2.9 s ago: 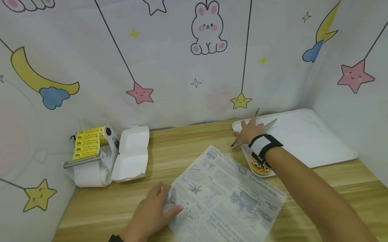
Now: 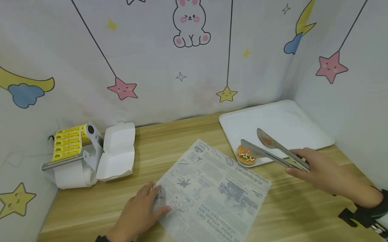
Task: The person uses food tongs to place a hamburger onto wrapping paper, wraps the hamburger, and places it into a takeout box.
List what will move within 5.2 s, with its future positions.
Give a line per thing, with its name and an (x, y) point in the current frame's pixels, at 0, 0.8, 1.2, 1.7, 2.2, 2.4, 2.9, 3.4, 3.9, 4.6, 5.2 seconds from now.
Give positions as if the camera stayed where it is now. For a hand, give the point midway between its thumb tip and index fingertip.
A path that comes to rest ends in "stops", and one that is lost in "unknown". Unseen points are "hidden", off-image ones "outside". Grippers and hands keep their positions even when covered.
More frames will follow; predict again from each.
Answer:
metal food tongs: (276, 152) (269, 164) (268, 164) (267, 156) (234, 182) (233, 188) (233, 191) (247, 182) (284, 123) (283, 129) (288, 134)
sesame bun hamburger: (247, 155) (246, 153) (246, 153) (243, 144) (209, 174) (207, 181) (209, 184) stops
right hand: (279, 159) (271, 170) (270, 171) (269, 168) (242, 188) (241, 194) (242, 196) (251, 186) (284, 133) (282, 137) (257, 157)

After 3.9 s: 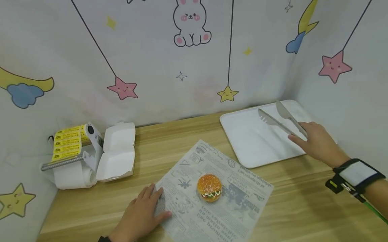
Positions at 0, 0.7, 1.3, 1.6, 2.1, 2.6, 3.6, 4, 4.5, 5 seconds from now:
metal food tongs: (286, 123) (284, 129) (290, 135) stops
newsprint wrapping paper: (210, 204) (210, 204) (210, 204) (210, 204) (210, 204) (210, 204) (209, 193) (210, 196) stops
right hand: (286, 133) (284, 138) (258, 158) (241, 197) stops

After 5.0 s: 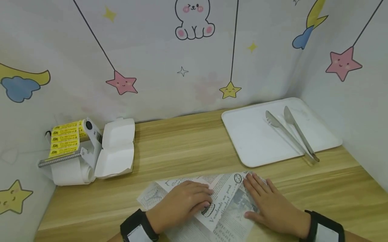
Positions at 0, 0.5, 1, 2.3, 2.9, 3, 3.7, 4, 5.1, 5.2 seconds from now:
newsprint wrapping paper: (213, 204) (212, 205) (212, 204) (208, 198) (209, 202) (209, 201) (210, 202) (212, 202) (213, 203) (215, 203)
left hand: (207, 202) (205, 200) (205, 201) (205, 195) (204, 180) (204, 178) (202, 188) (206, 194) (208, 195) (209, 198)

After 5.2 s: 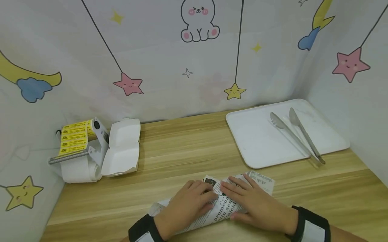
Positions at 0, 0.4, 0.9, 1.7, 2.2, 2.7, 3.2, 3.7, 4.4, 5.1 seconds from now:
left hand: (212, 198) (212, 205) (214, 206) stops
right hand: (221, 200) (250, 178) (254, 182) (225, 183) (227, 184) (253, 187) (249, 173) (249, 191) (236, 189) (216, 201)

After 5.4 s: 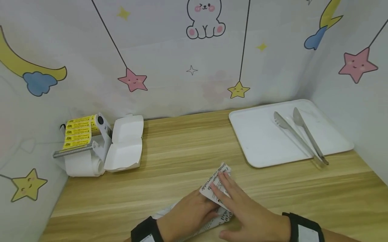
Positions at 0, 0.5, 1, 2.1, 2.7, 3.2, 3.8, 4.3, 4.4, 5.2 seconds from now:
newsprint wrapping paper: (216, 198) (214, 202) (214, 204) (216, 204) (218, 204) (216, 205) (204, 208) (202, 208) (201, 207) (199, 204)
left hand: (218, 205) (213, 202) (210, 198) (209, 200) (211, 206) (207, 203) (180, 193) (166, 209) (166, 208) (168, 201)
right hand: (213, 206) (213, 209) (214, 215) (219, 196) (218, 197) (217, 194) (215, 194) (215, 193) (215, 193) (208, 194)

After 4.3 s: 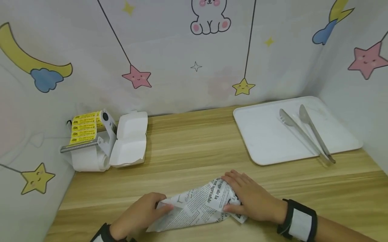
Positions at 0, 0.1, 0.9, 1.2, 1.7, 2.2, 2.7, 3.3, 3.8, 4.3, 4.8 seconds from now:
newsprint wrapping paper: (205, 204) (205, 204) (202, 200) (210, 200) (217, 194) (224, 193) (224, 195) (221, 198) stops
left hand: (170, 205) (170, 204) (172, 197) (186, 185) (208, 195) (215, 196) (214, 200) (212, 200) (212, 195) (213, 196) (212, 200)
right hand: (219, 190) (218, 190) (211, 191) (211, 191) (213, 193) (212, 198) (220, 187) (220, 189) (220, 186) (221, 189) (220, 190)

